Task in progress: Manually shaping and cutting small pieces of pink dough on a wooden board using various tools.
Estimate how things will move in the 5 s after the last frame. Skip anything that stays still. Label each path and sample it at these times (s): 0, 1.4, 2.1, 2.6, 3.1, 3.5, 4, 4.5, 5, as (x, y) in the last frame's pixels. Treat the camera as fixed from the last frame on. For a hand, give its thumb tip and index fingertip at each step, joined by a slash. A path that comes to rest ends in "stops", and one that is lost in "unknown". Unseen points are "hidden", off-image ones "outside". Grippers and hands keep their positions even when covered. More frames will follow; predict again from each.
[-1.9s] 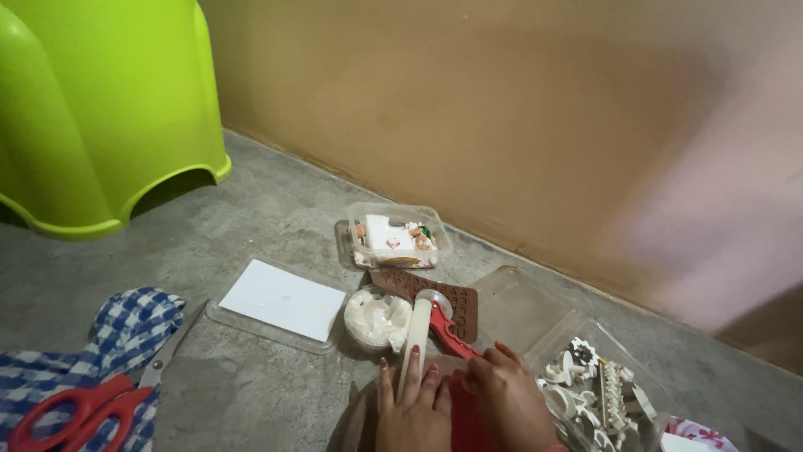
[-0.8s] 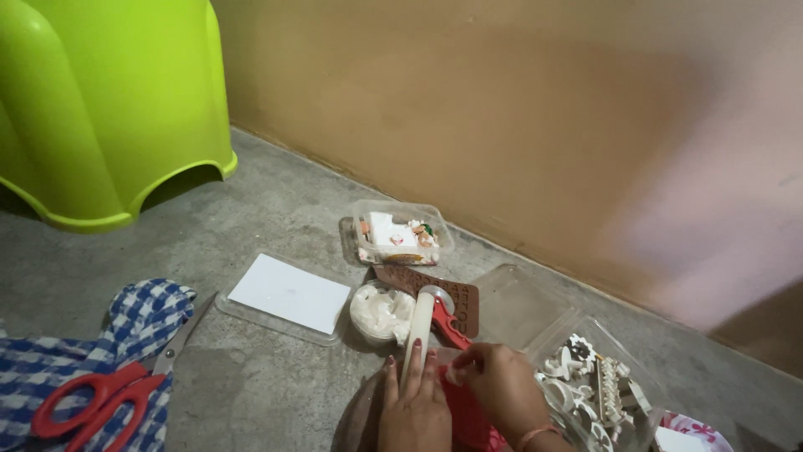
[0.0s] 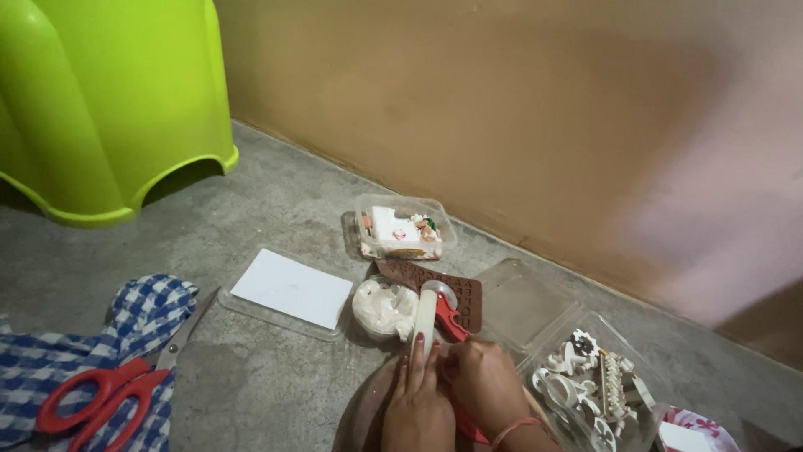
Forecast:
left hand: (446, 403)/(434, 394) (455, 421)/(445, 358) (454, 411)/(417, 332) (437, 437)/(407, 363) outside/(408, 404) outside/(403, 428) outside outside outside/(375, 437)
right hand: (445, 362)/(451, 366) (500, 446)/(504, 427) (496, 356)/(511, 349) (491, 392)/(508, 391) outside outside outside outside outside

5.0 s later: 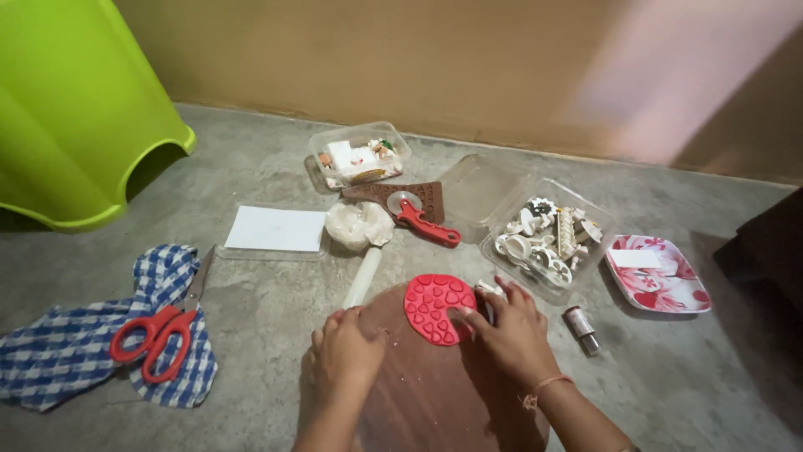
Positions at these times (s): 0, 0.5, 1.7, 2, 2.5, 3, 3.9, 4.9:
pink dough sheet with heart cutouts: (439, 309) (434, 315) (425, 330) (424, 339) (437, 351) (435, 353) stops
left hand: (382, 334)/(356, 309) (402, 322)/(385, 313) (398, 319)/(384, 314) (400, 317)/(388, 311) (420, 319)/(415, 307) (420, 320)/(412, 320) (417, 317)/(411, 320) (412, 317)/(405, 315)
right hand: (465, 312)/(482, 293) (460, 309)/(467, 288) (452, 322)/(458, 299) (445, 317)/(451, 293) (447, 322)/(438, 319) (445, 319)/(432, 314) (438, 316)/(437, 312) (457, 320)/(446, 308)

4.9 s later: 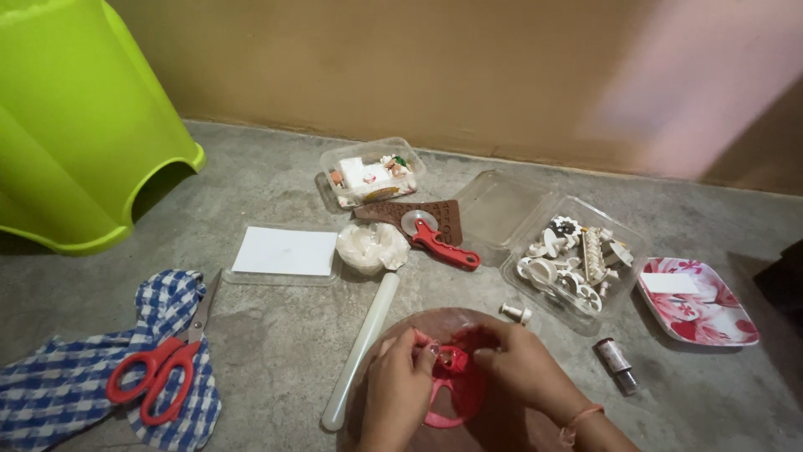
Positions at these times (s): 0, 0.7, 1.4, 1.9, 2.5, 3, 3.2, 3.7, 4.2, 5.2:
left hand: (432, 347)/(425, 344) (452, 356)/(443, 342) (439, 351)/(426, 333) (428, 345)/(416, 333) (434, 347)/(427, 328) (437, 339)/(430, 322) (427, 340)/(428, 320) (446, 347)/(442, 342) (452, 352)/(448, 362) (458, 350)/(449, 354)
right hand: (479, 349)/(466, 336) (473, 363)/(458, 341) (456, 375)/(450, 344) (454, 371)/(456, 341) (486, 344)/(492, 337) (468, 374)/(452, 342) (466, 378)/(456, 357) (473, 350)/(457, 344) (480, 342)/(462, 322) (473, 342)/(464, 318)

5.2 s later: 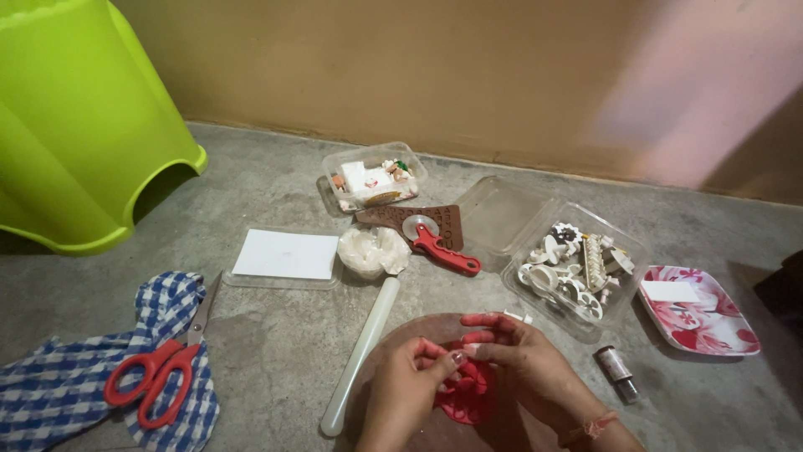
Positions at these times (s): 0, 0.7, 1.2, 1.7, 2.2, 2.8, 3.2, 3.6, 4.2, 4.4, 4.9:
pink dough sheet with heart cutouts: (464, 389) (460, 382) (451, 399) (437, 396) (437, 398) (434, 400) (434, 399) (439, 397) (435, 374) (445, 370) (438, 374)
small pink dough heart: hidden (464, 341) (480, 327) (480, 363) hidden hidden hidden (482, 364) hidden hidden hidden
small pink dough heart: hidden hidden hidden hidden hidden hidden (474, 366) (490, 350) hidden hidden hidden
left hand: (458, 357)/(449, 361) (425, 325)/(432, 342) (443, 348)/(468, 362) (425, 374)/(416, 373) (424, 359)/(432, 365) (416, 359)/(421, 360) (414, 359)/(420, 359) (419, 352)/(422, 355) (427, 333)/(433, 336) (428, 324)/(440, 325) (416, 339)/(419, 342)
right hand: (474, 349)/(465, 324) (468, 341)/(460, 339) (487, 327)/(479, 324) (497, 348)/(499, 339) (471, 368)/(462, 348) (467, 372)/(470, 361) (479, 373)/(478, 364) (499, 347)/(505, 344) (470, 354)/(464, 346) (481, 332)/(465, 332) (480, 345)/(467, 335)

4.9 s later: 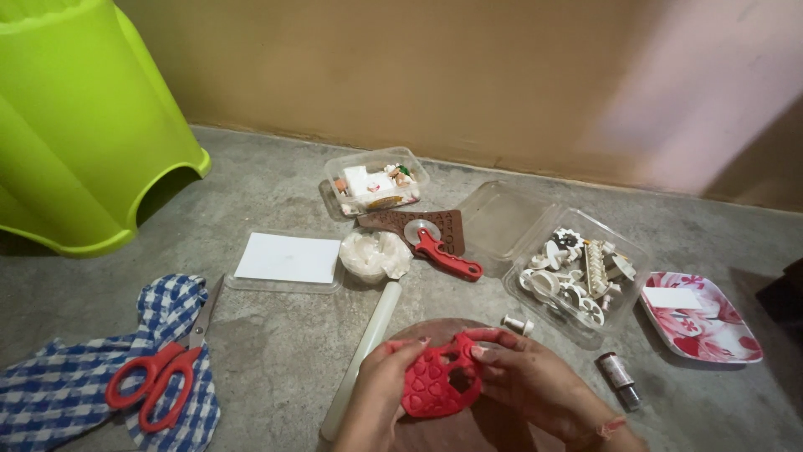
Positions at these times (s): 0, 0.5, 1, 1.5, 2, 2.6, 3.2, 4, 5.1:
pink dough sheet with heart cutouts: (440, 378) (438, 386) (430, 385) (424, 382) (425, 383) (422, 386) (414, 378) (419, 370) (412, 367)
left hand: (417, 342)/(421, 346) (436, 351)/(427, 347) (417, 364)/(408, 348) (405, 356)/(398, 349) (409, 346)/(407, 349) (410, 341)/(409, 348) (393, 343)/(409, 345) (397, 347)/(384, 341) (380, 340)/(398, 338)
right hand: (482, 349)/(469, 339) (469, 367)/(452, 345) (472, 363)/(472, 353) (492, 338)/(489, 330) (470, 369)/(468, 354) (436, 384)/(434, 356) (440, 371)/(450, 360) (463, 367)/(460, 352) (441, 373)/(441, 352)

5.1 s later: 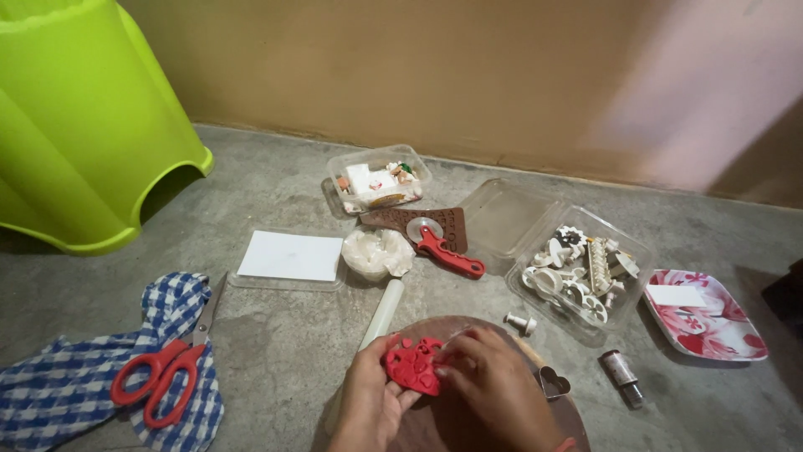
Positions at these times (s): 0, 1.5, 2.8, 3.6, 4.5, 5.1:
left hand: (382, 339)/(400, 337) (390, 327)/(385, 332) (393, 321)/(390, 328) (385, 324)/(372, 330) (389, 322)/(375, 326) (382, 325)/(386, 331)
right hand: (443, 371)/(443, 351) (442, 369)/(437, 350) (434, 378)/(435, 365) (463, 358)/(456, 343) (441, 392)/(441, 374) (447, 376)/(451, 371)

